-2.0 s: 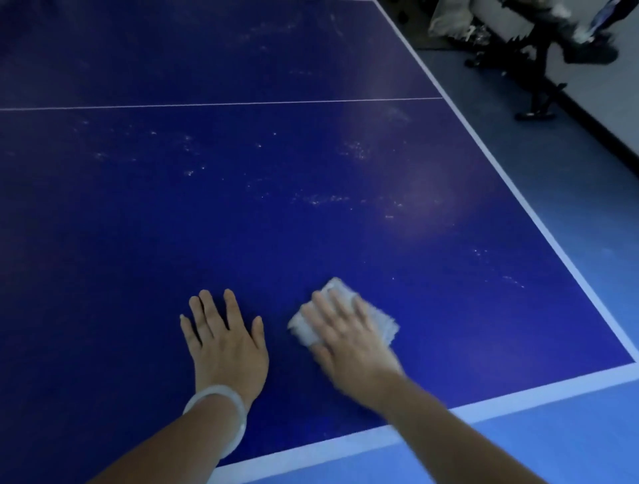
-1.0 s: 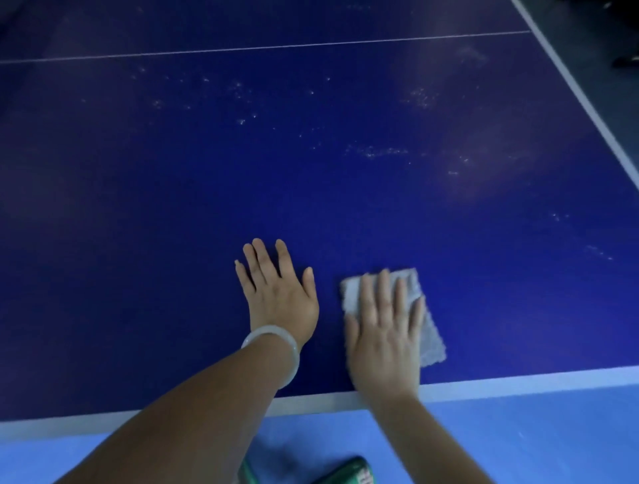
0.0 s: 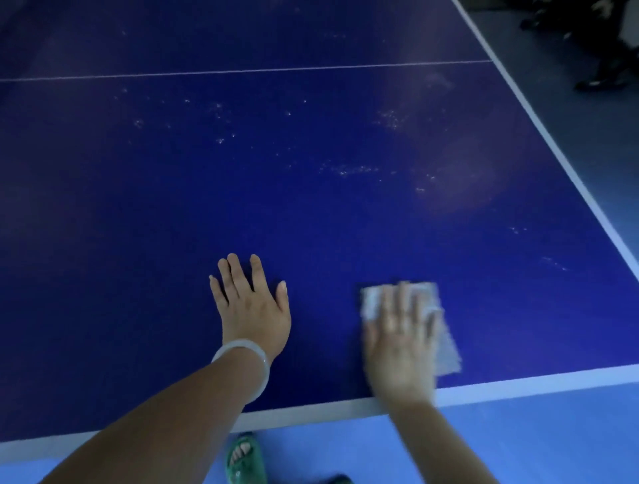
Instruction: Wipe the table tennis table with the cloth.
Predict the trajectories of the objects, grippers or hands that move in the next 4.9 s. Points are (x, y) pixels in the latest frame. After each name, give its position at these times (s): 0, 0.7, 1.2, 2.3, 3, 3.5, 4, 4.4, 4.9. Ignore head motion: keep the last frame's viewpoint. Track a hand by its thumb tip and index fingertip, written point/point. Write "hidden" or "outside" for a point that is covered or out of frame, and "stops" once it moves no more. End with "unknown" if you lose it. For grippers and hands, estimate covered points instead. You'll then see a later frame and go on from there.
light grey cleaning cloth: (409, 330) (442, 263) (436, 259) (381, 214) (469, 280) (495, 281) (575, 259) (619, 273) (503, 268)
left hand: (278, 284)/(249, 260) (279, 286)/(250, 267) (325, 232)/(296, 219) (324, 236)/(297, 224) (324, 233)/(297, 216) (416, 230)/(384, 205) (420, 236)/(382, 215) stops
right hand: (377, 323)/(394, 295) (414, 252)/(429, 225) (408, 251)/(416, 229) (357, 222)/(359, 193) (442, 274)/(441, 256) (466, 285)/(465, 255) (543, 247)/(558, 222) (590, 274)/(578, 250) (480, 282)/(468, 253)

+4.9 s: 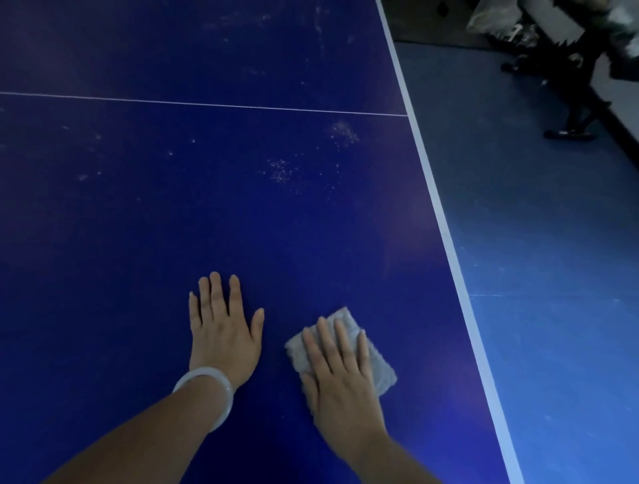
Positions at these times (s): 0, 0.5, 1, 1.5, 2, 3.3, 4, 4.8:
light grey cleaning cloth: (340, 357) (402, 284) (441, 258) (474, 390) (429, 461) (414, 317) (296, 403) (289, 410)
left hand: (257, 309)/(229, 278) (258, 309)/(230, 281) (258, 311)/(230, 282) (258, 313)/(228, 282) (202, 344)/(206, 306) (158, 357)/(159, 320) (156, 357)/(157, 318) (124, 371)/(125, 331)
right hand: (307, 373)/(312, 334) (376, 272)/(394, 247) (418, 248)/(430, 225) (442, 371)/(465, 343) (398, 425)/(435, 403) (388, 298)/(415, 281) (260, 394)/(290, 358) (253, 408)/(276, 364)

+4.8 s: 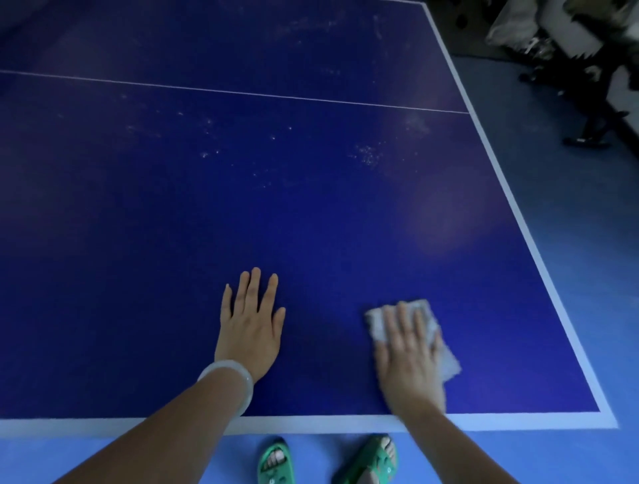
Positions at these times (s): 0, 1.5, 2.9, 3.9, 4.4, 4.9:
light grey cleaning cloth: (412, 344) (464, 156) (416, 156) (433, 204) (396, 203) (459, 164)
left hand: (278, 307)/(267, 279) (385, 185)/(342, 182) (383, 184)/(342, 180) (371, 194)/(346, 178) (301, 215)/(263, 206) (299, 214)/(264, 208)
right hand: (383, 341)/(391, 311) (446, 156)/(448, 136) (401, 170)/(395, 142) (415, 197)/(427, 178) (378, 193)/(394, 177) (440, 157)/(444, 143)

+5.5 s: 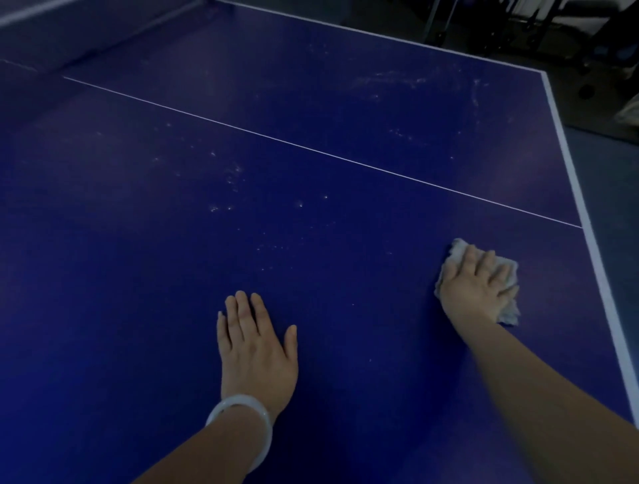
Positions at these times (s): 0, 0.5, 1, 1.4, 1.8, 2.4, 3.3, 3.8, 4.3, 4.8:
light grey cleaning cloth: (478, 282) (471, 258) (466, 282) (418, 307) (385, 377) (373, 363) (371, 239) (404, 223) (402, 208) (315, 197)
left hand: (290, 326)/(251, 295) (290, 326)/(253, 301) (292, 325)/(253, 294) (289, 325)/(250, 298) (283, 327)/(249, 301) (182, 273)/(149, 244) (177, 266)/(141, 248) (177, 265)/(141, 249) (177, 266)/(141, 249) (171, 261)/(135, 241)
right hand: (456, 260)/(478, 248) (451, 241)/(471, 228) (440, 274)/(461, 248) (390, 329)/(392, 287) (359, 353)/(397, 330) (346, 339)/(381, 316) (350, 220)/(376, 211) (381, 205)/(407, 197) (382, 195)/(402, 184) (296, 207)/(299, 176)

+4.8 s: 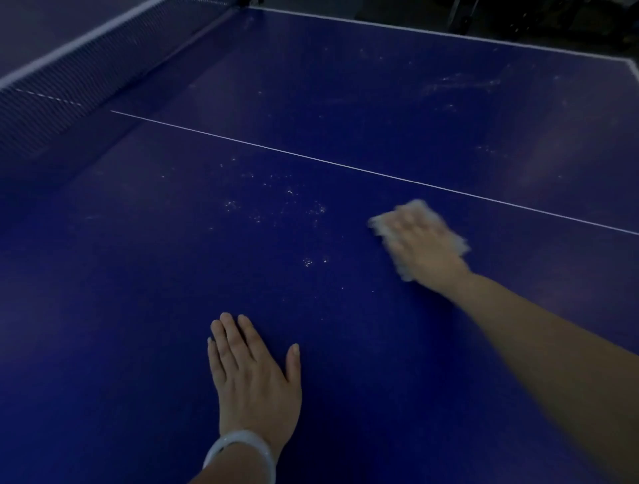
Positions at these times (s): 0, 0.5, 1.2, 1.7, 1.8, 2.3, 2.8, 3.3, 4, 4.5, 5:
light grey cleaning cloth: (417, 239) (373, 292) (369, 346) (368, 347) (368, 347) (288, 293) (298, 254) (273, 230) (243, 200) (244, 240) (242, 275)
left hand: (292, 348)/(237, 317) (294, 347)/(237, 315) (282, 343)/(234, 315) (184, 276)/(156, 250) (185, 277)/(156, 251) (188, 279)/(159, 255) (187, 278)/(162, 256) (188, 279)/(162, 261) (183, 276)/(158, 250) (181, 274)/(158, 251) (172, 275)/(155, 245)
right hand: (395, 251)/(393, 213) (351, 305)/(348, 266) (343, 329)/(374, 300) (342, 328)/(372, 300) (343, 328)/(372, 300) (253, 286)/(291, 258) (269, 258)/(285, 227) (253, 240)/(257, 204) (227, 213)/(222, 180) (220, 246)/(228, 213) (222, 266)/(250, 238)

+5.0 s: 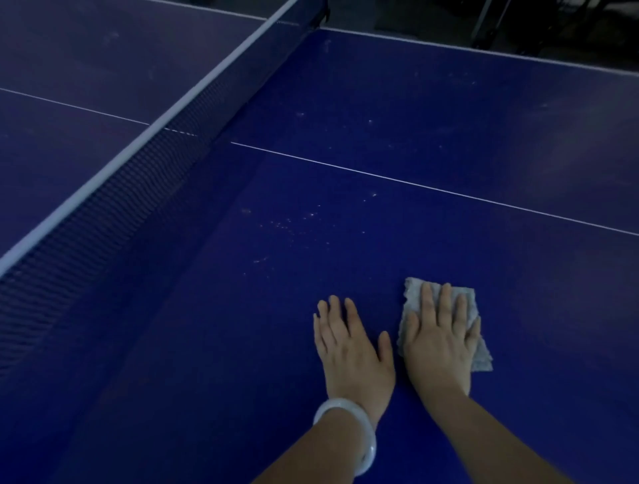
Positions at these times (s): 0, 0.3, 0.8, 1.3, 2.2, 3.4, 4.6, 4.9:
light grey cleaning cloth: (443, 324) (443, 325) (419, 322) (417, 247) (238, 217) (330, 272) (251, 315) (345, 249)
left hand: (382, 327)/(346, 293) (271, 342)/(240, 302) (243, 309)/(203, 286) (243, 314)/(206, 293) (240, 311)/(201, 282) (242, 312)/(203, 286) (161, 319)/(137, 291) (159, 318)/(139, 290)
right hand: (419, 315)/(438, 284) (416, 312)/(434, 284) (397, 299)/(427, 284) (390, 230)/(414, 221) (217, 237)/(219, 193) (304, 266)/(327, 237) (218, 312)/(248, 278) (321, 240)/(344, 220)

